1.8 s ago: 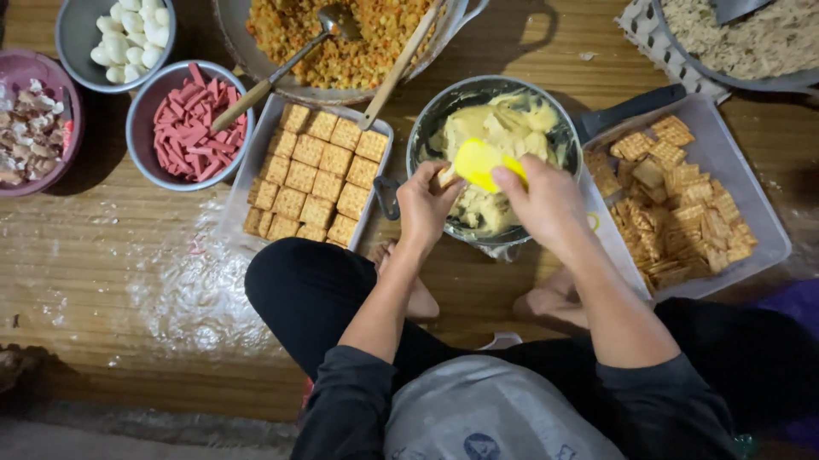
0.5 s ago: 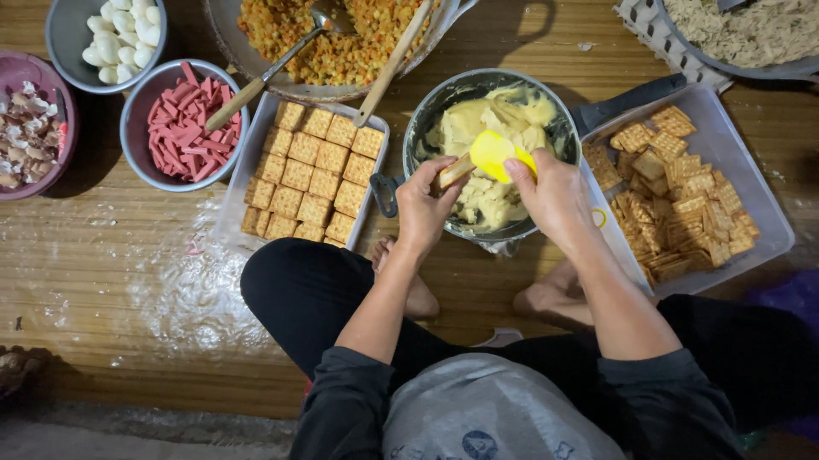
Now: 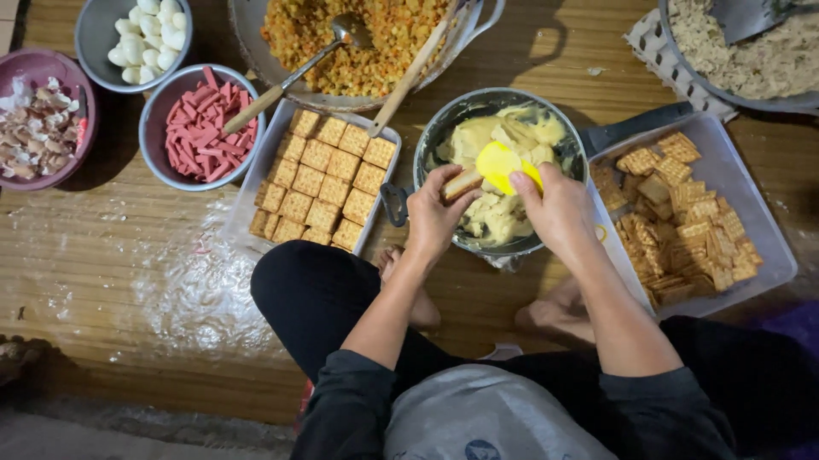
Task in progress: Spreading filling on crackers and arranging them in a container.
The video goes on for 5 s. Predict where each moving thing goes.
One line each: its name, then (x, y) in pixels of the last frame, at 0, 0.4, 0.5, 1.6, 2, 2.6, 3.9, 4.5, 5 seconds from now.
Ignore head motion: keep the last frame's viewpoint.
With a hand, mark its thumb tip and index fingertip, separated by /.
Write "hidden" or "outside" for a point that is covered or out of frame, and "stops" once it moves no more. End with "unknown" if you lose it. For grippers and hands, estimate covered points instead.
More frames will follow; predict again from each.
yellow spatula: (514, 172) (498, 179) (494, 183) (499, 177) (500, 181) (583, 200) (569, 185) (586, 178) (505, 186)
left hand: (481, 192)/(463, 171) (471, 190)/(460, 174) (468, 191)/(460, 173) (480, 198)/(462, 178) (474, 195)/(462, 177) (456, 182)/(437, 169) (482, 194)/(466, 178) stops
right hand: (510, 176)/(534, 189) (495, 187)/(525, 192) (487, 192)/(516, 196) (496, 184)/(520, 194) (498, 186)/(520, 196) (585, 208)/(595, 220) (567, 190)/(580, 202) (582, 188)/(598, 197) (500, 188)/(518, 196)

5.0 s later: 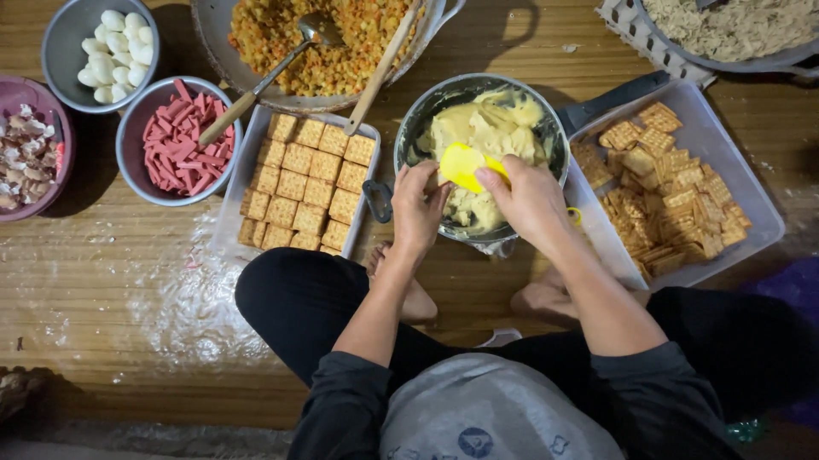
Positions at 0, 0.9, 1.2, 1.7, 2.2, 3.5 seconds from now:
yellow spatula: (481, 171) (583, 186) (539, 138) (520, 153) (531, 142) (567, 176)
filled cracker sandwich: (438, 178) (433, 180) (438, 174) (435, 167) (414, 173) (406, 174)
left hand: (458, 184)/(440, 165) (450, 187)/(424, 158) (451, 184)/(437, 162) (446, 178)/(430, 157) (425, 177)/(404, 149) (398, 174)/(407, 166)
right hand: (476, 174)/(496, 181) (588, 185)/(607, 190) (536, 153)/(559, 163) (511, 161)/(536, 171) (526, 145)/(556, 161) (573, 179)/(578, 194)

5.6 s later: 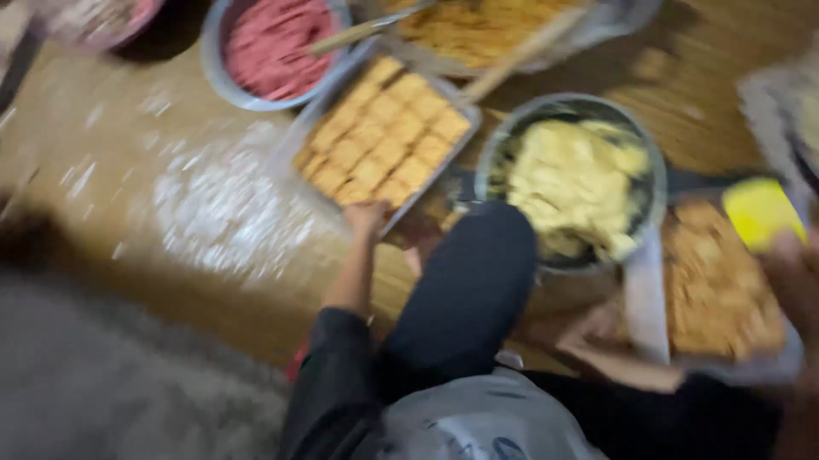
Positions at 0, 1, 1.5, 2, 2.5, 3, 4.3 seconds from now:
yellow spatula: (768, 217) (661, 218) (797, 191) (557, 200) (545, 209) (588, 160) (507, 217)
square golden cracker: hidden hidden (742, 168) (515, 188) (502, 194) (486, 161) (464, 156)
left hand: (384, 203)/(376, 205) (551, 175)/(539, 145) (553, 190)/(550, 178) (499, 168)/(516, 151) (496, 182)/(510, 167) (486, 158)/(483, 145) (461, 160)/(457, 143)
right hand: (777, 251)/(777, 265) (643, 239)/(652, 246) (744, 190)/(763, 190) (545, 219)/(567, 183) (543, 223)/(566, 180) (571, 190)/(593, 186) (499, 181)/(499, 191)

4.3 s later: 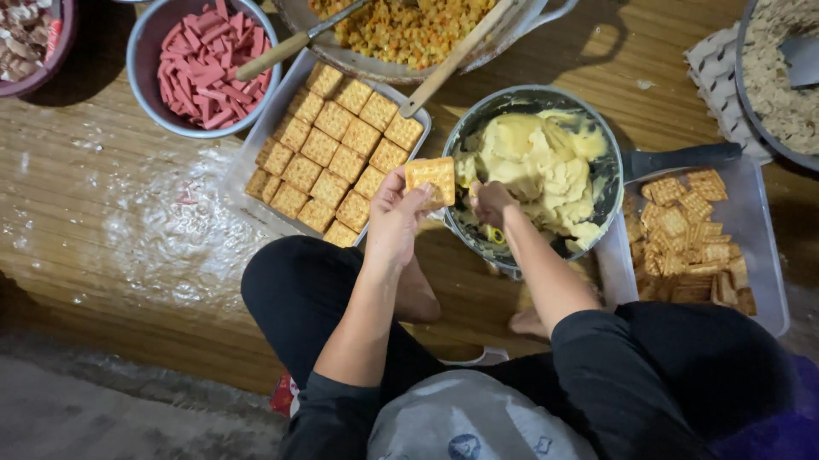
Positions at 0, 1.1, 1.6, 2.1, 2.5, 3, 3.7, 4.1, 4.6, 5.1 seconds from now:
yellow spatula: (486, 220) (564, 192) (542, 196) (575, 185) (517, 203) (537, 199) (552, 172) (566, 160) (529, 201) (564, 179)
square golden cracker: (430, 181) (517, 203) (512, 220) (489, 168) (488, 164) (481, 173) (488, 187) (477, 183) (473, 175) (464, 169)
left hand: (427, 186)/(421, 168) (494, 194)/(508, 182) (492, 207)/(511, 194) (473, 165)/(486, 147) (470, 172)/(487, 155) (465, 177)/(481, 163) (472, 188)/(486, 172) (467, 180)/(482, 162) (458, 179)/(466, 152) (436, 167)/(454, 147)
right hand: (475, 184)/(476, 194) (565, 218)/(565, 224) (565, 232)/(564, 219) (594, 237)/(599, 229) (544, 237)/(546, 223) (570, 235)/(571, 219) (562, 209)/(562, 204) (572, 201)/(584, 179) (560, 223)/(555, 213) (561, 228)/(556, 224)

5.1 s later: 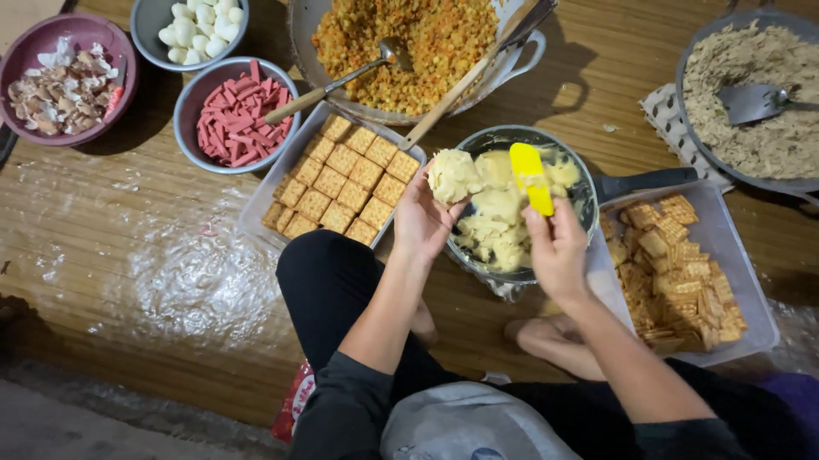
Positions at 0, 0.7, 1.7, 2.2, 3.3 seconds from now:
yellow spatula: (535, 187) (490, 227) (503, 239) stops
square golden cracker: (449, 176) (445, 178) (491, 172) (478, 176) (489, 188)
square golden cracker: hidden hidden hidden (745, 165) (494, 196)
left hand: (426, 174)/(441, 159) (408, 168)/(427, 164) (461, 158)/(482, 156) (448, 161)/(471, 159) (495, 193)/(485, 174)
right hand: (530, 214)/(527, 213) (521, 218)/(526, 204) (629, 222)/(644, 228) (738, 179)/(749, 170) (505, 207)/(519, 197)

